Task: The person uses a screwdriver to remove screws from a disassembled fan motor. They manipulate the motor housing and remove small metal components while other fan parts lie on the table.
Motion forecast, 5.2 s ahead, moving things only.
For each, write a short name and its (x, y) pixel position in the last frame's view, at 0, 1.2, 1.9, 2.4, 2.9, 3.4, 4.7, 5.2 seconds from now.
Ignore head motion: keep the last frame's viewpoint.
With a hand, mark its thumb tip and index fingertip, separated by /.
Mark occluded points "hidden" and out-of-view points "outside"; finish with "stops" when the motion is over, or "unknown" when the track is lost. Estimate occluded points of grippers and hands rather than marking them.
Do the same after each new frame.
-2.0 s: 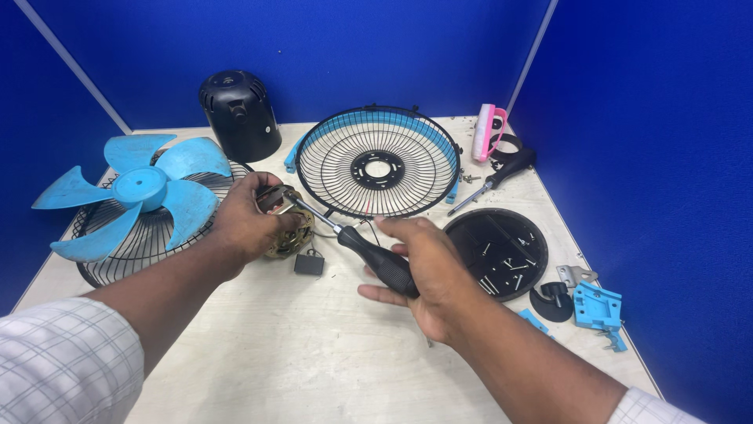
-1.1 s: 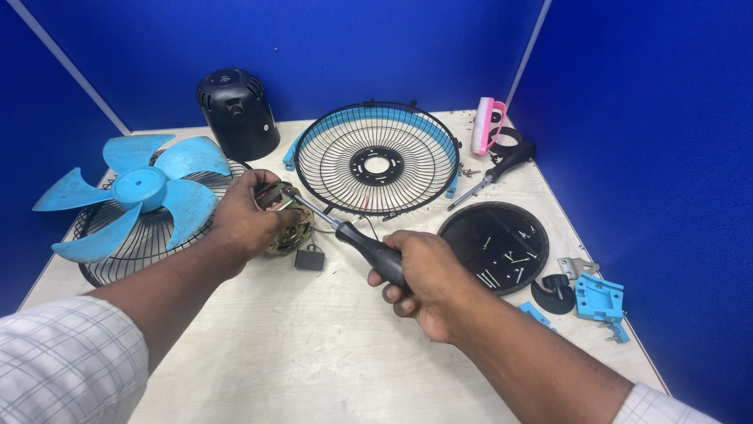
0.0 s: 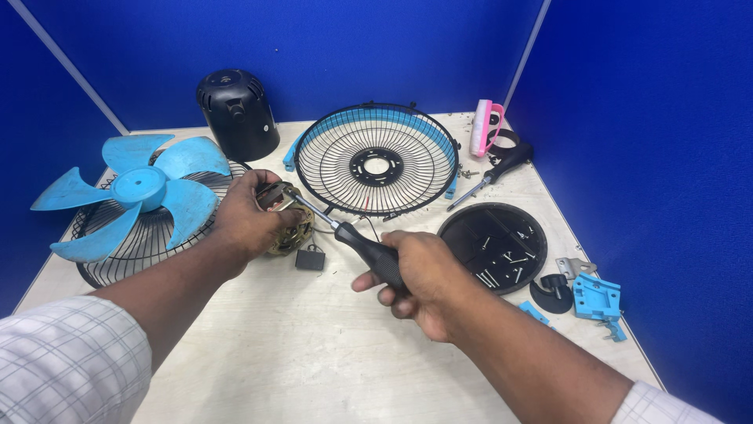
black-handled screwdriver: (362, 245) (361, 247) (361, 244) (363, 243) (367, 233) (365, 227) (363, 222) (363, 228)
right hand: (388, 243)/(371, 250) (376, 238)/(366, 257) (368, 235)/(359, 247) (380, 230)/(375, 240) (400, 226)/(387, 239) (393, 225)/(373, 245) (370, 227)/(373, 222) (390, 214)/(384, 233)

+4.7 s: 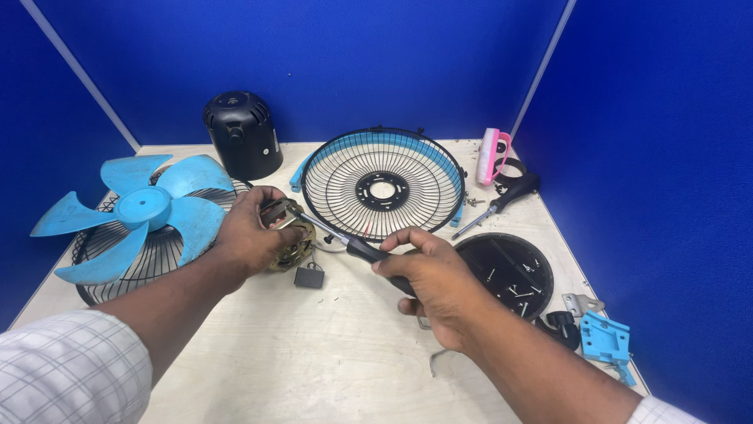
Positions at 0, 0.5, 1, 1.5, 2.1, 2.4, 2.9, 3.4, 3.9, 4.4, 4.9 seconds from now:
black-handled screwdriver: (368, 253) (368, 259) (366, 260) (365, 263) (367, 263) (367, 260) (365, 266) (366, 269) (359, 280) (367, 269) (358, 272)
right hand: (375, 258)/(379, 254) (396, 246)/(389, 265) (396, 256)/(375, 269) (399, 257)/(383, 276) (381, 256)/(381, 271) (374, 258)/(377, 256) (383, 255)/(372, 275) (380, 262)/(368, 275) (354, 293)/(357, 274) (368, 302)/(363, 258) (355, 294)/(355, 263)

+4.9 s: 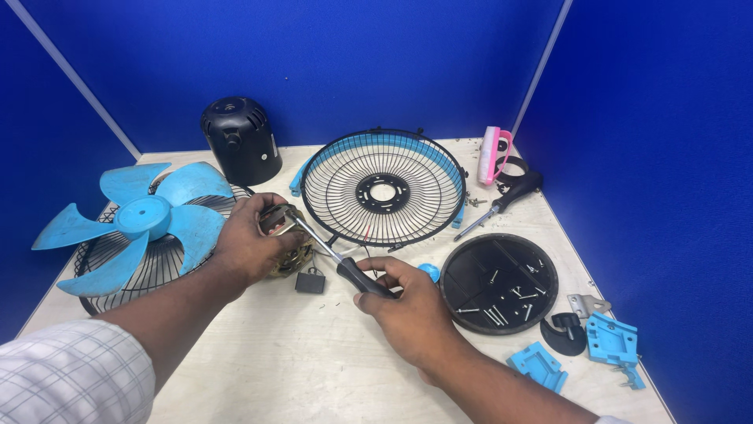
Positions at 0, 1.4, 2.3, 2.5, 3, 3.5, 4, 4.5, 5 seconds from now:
black-handled screwdriver: (358, 278) (374, 264) (371, 261) (371, 261) (368, 265) (363, 268) stops
right hand: (355, 300)/(355, 269) (407, 260)/(396, 275) (416, 258)/(398, 261) (376, 256)/(374, 251) (399, 255)/(392, 269) (389, 261)/(371, 272) (385, 259)/(369, 268) (373, 262)/(374, 255) (388, 262)/(382, 278)

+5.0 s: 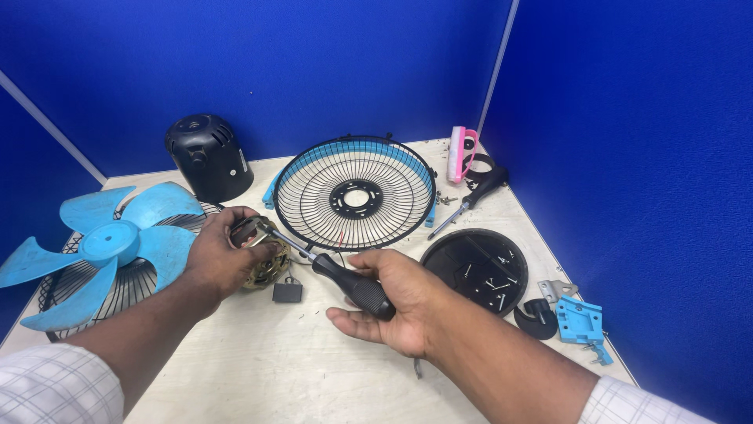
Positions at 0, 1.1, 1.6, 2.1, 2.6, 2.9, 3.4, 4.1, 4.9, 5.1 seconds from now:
black-handled screwdriver: (338, 276) (335, 271) (327, 275) (339, 281) (354, 271) (359, 267) (345, 274) (322, 287) (458, 289) (467, 315)
metal fan motor: (264, 256) (262, 254) (261, 256) (260, 257) (259, 256) (247, 252) (246, 256) (251, 270) stops
left hand: (277, 248)/(256, 220) (275, 248)/(254, 222) (274, 249)/(255, 222) (275, 251)/(254, 224) (277, 252)/(258, 226) (241, 206)/(257, 217) (251, 211)/(248, 219) (297, 192)/(305, 204) (420, 280)/(428, 275) (427, 305)/(429, 303)
right hand: (361, 265)/(357, 282) (359, 257)/(352, 270) (335, 268)/(322, 280) (347, 281)/(344, 271) (368, 267)/(360, 261) (373, 263)/(365, 257) (373, 263)/(362, 258) (373, 261)/(360, 263) (467, 278)/(453, 288) (465, 312)/(467, 306)

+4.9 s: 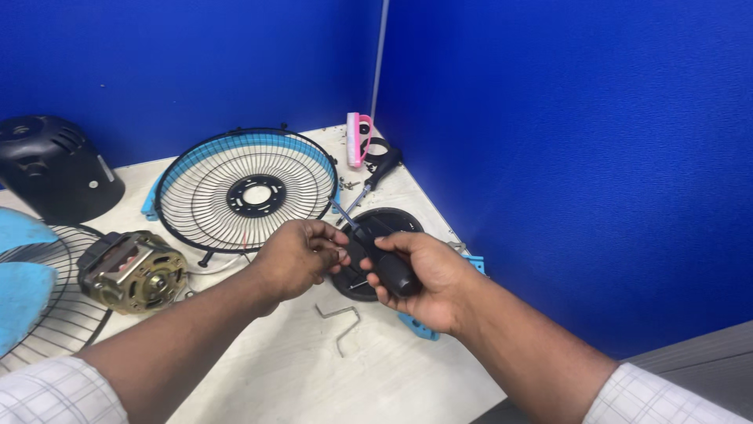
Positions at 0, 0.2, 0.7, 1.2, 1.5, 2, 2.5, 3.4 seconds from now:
black-handled screwdriver: (368, 244) (381, 270) (329, 276) (311, 288) stops
long motor screw: hidden hidden hidden (319, 276) (319, 264) (314, 245) (329, 234) (341, 227)
left hand: (336, 254)/(343, 249) (347, 278)/(349, 276) (312, 290)/(310, 287) (316, 275)/(322, 274) (319, 249)/(324, 251) (318, 222)/(326, 224) (329, 219)/(336, 224) (340, 216)/(347, 219)
right hand: (379, 242)/(367, 255) (382, 275)/(383, 270) (336, 290)/(347, 268) (330, 277)/(322, 269) (328, 260)/(325, 252) (342, 214)/(343, 217) (351, 216)/(348, 212) (360, 213)/(366, 233)

